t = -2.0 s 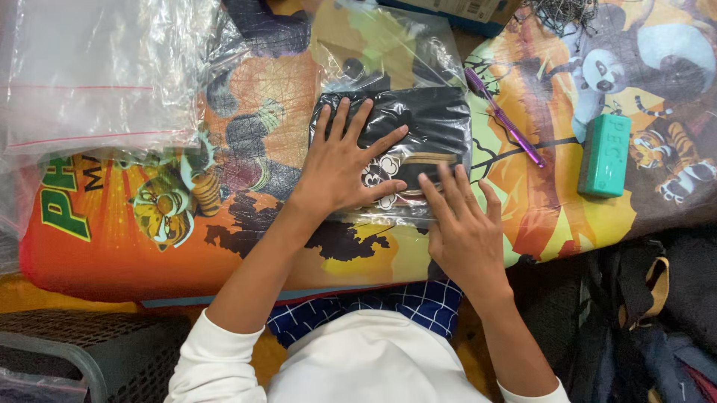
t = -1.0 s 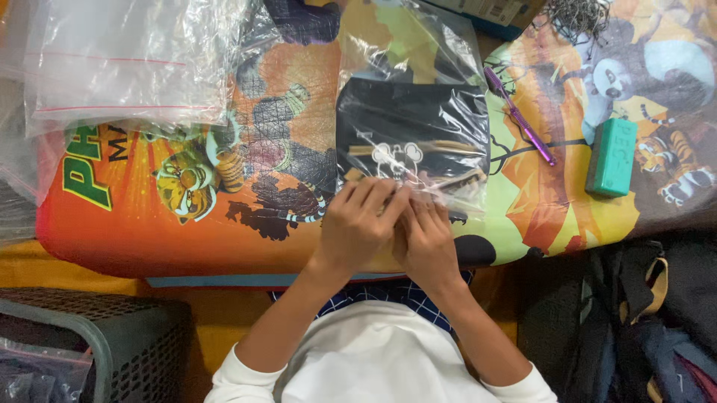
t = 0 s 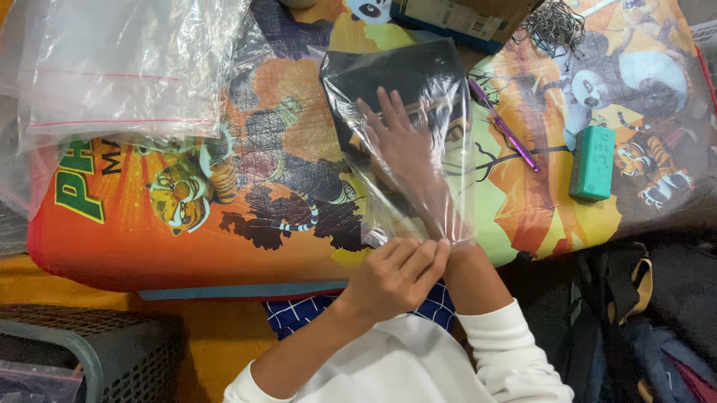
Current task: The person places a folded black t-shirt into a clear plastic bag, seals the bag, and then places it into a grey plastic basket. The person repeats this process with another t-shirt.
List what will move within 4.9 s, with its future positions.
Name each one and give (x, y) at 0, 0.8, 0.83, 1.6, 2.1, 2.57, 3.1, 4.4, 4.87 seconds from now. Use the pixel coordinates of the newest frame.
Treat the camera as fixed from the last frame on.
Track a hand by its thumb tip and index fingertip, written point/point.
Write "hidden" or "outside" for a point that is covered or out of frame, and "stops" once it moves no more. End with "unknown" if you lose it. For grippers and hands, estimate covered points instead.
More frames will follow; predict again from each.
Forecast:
left hand: (440, 256)/(444, 248) (390, 240)/(391, 190) (385, 237)/(387, 190) (367, 223)/(368, 242) (336, 216)/(348, 224) (348, 184)/(347, 192) (312, 113)/(292, 117) (334, 69)/(315, 60) (333, 68)/(310, 50)
right hand: (366, 128)/(358, 101) (336, 149)/(342, 100) (335, 147)/(338, 103) (335, 130)/(350, 82) (336, 125)/(355, 75) (330, 145)/(321, 102) (327, 140)/(331, 104) (387, 131)/(417, 94) (403, 142)/(440, 104)

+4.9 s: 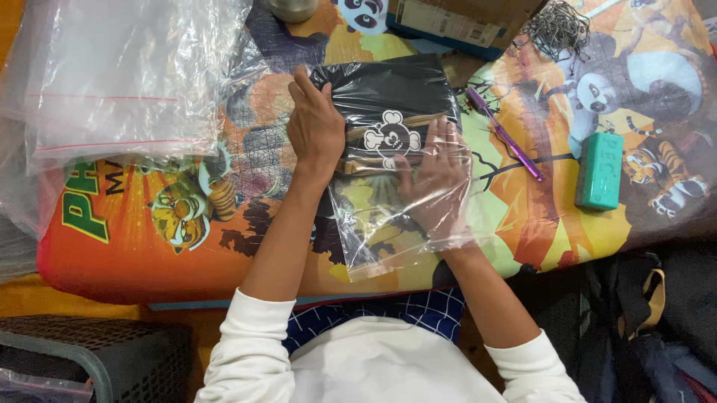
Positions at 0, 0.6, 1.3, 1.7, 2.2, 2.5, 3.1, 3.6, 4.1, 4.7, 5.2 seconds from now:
clear plastic bag: (394, 166) (398, 165) (396, 165) (396, 165) (396, 165) (352, 142) (334, 143) (334, 143) (334, 143) (343, 142) (339, 133)
folded black t-shirt with skull tag: (385, 114) (389, 114) (315, 94) (315, 94) (315, 94) (315, 94) (315, 94) (315, 94) (315, 94) (309, 96) (312, 101)
black CHIPINDI label sticker: hidden hidden hidden hidden hidden hidden hidden hidden outside (416, 157) (379, 233)
left hand: (328, 84)/(304, 68) (395, 121)/(385, 71) (393, 124)/(385, 75) (390, 122)/(381, 73) (379, 123)/(365, 78) (332, 102)/(310, 61) (283, 19)/(281, 7) outside outside (374, 239)/(359, 195) (362, 224)/(361, 220)
right hand: (400, 157)/(437, 117) (394, 159)/(425, 122) (380, 178)/(421, 124) (385, 176)/(424, 122) (381, 169)/(408, 118) (341, 212)/(354, 161) (304, 13)/outside outside outside (430, 153)/(439, 161) (387, 233)/(401, 205)

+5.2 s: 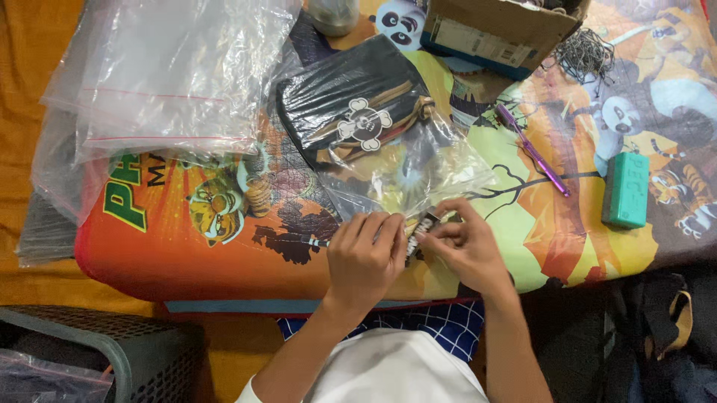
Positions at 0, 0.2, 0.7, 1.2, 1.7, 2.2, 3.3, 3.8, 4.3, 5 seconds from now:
clear plastic bag: (381, 137) (376, 135) (368, 137) (371, 138) (380, 144) (386, 145) (404, 153) (391, 152) (384, 139) (388, 138)
folded black t-shirt with skull tag: (352, 103) (352, 103) (352, 103) (352, 103) (352, 103) (352, 103) (352, 103) (365, 109) (373, 97) (377, 89)
black CHIPINDI label sticker: (420, 233) (394, 191) (387, 187) (385, 168) (362, 130) hidden (381, 88) stops
left hand: (401, 223)/(401, 220) (400, 219)/(402, 214) (396, 223)/(403, 211) (373, 222)/(377, 215) (373, 244)/(386, 233) (388, 254)/(399, 245) (408, 232)/(392, 220) (416, 169)/(406, 114) (403, 173)/(411, 114) (402, 176)/(402, 117)
right hand: (420, 237)/(434, 211) (391, 200)/(399, 191) (390, 180)/(383, 171) (390, 184)/(382, 162) (386, 158)/(363, 111) (368, 118)/(360, 103) (527, 212)/(514, 209) (419, 143)/(428, 104) (413, 137)/(424, 102) (429, 142)/(435, 104)

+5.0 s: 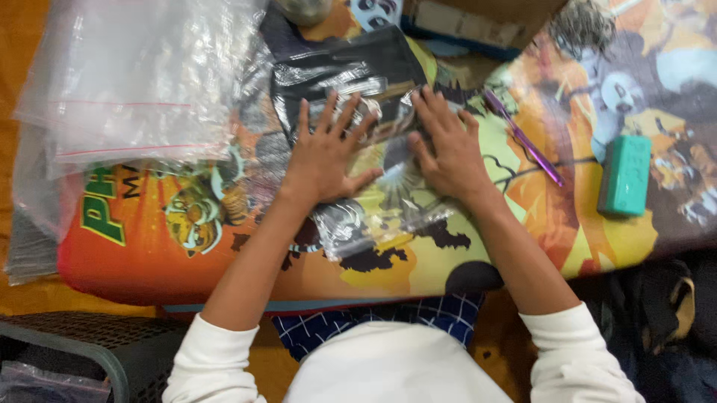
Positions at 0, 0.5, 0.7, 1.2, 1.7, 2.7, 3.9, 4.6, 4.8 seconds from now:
left hand: (382, 178)/(379, 116) (383, 185)/(389, 132) (436, 245)/(437, 206) (441, 211)/(440, 203) (438, 214)/(440, 210) (450, 205)/(448, 207) (447, 209)/(443, 210) (439, 211)/(436, 214) (439, 212)/(437, 213)
right hand: (409, 141)/(413, 100) (466, 197)/(453, 189) (456, 207)/(451, 202) (454, 211)/(452, 201) (458, 205)/(459, 204) stops

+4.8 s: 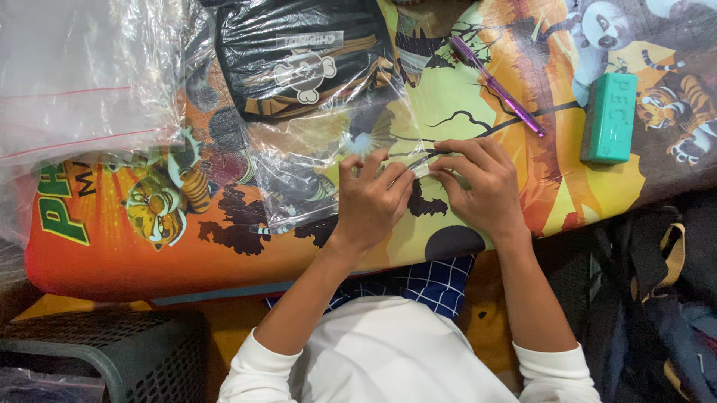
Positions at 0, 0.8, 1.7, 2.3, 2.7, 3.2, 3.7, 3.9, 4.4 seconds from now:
left hand: (410, 175)/(408, 177) (418, 172)/(420, 171) (408, 175)/(406, 177) (411, 177)/(408, 178) (409, 177)/(409, 174) (398, 182)/(399, 183) (404, 180)/(403, 182) (404, 180)/(404, 183) (396, 183)/(395, 182)

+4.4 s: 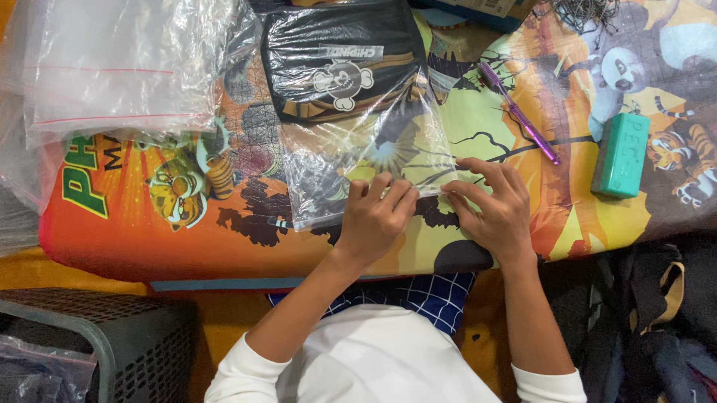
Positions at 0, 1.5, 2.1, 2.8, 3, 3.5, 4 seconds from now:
left hand: (414, 194)/(414, 193) (406, 193)/(408, 195) (412, 195)/(416, 196) (402, 192)/(414, 194) stops
right hand: (447, 186)/(446, 186) (436, 186)/(433, 191) stops

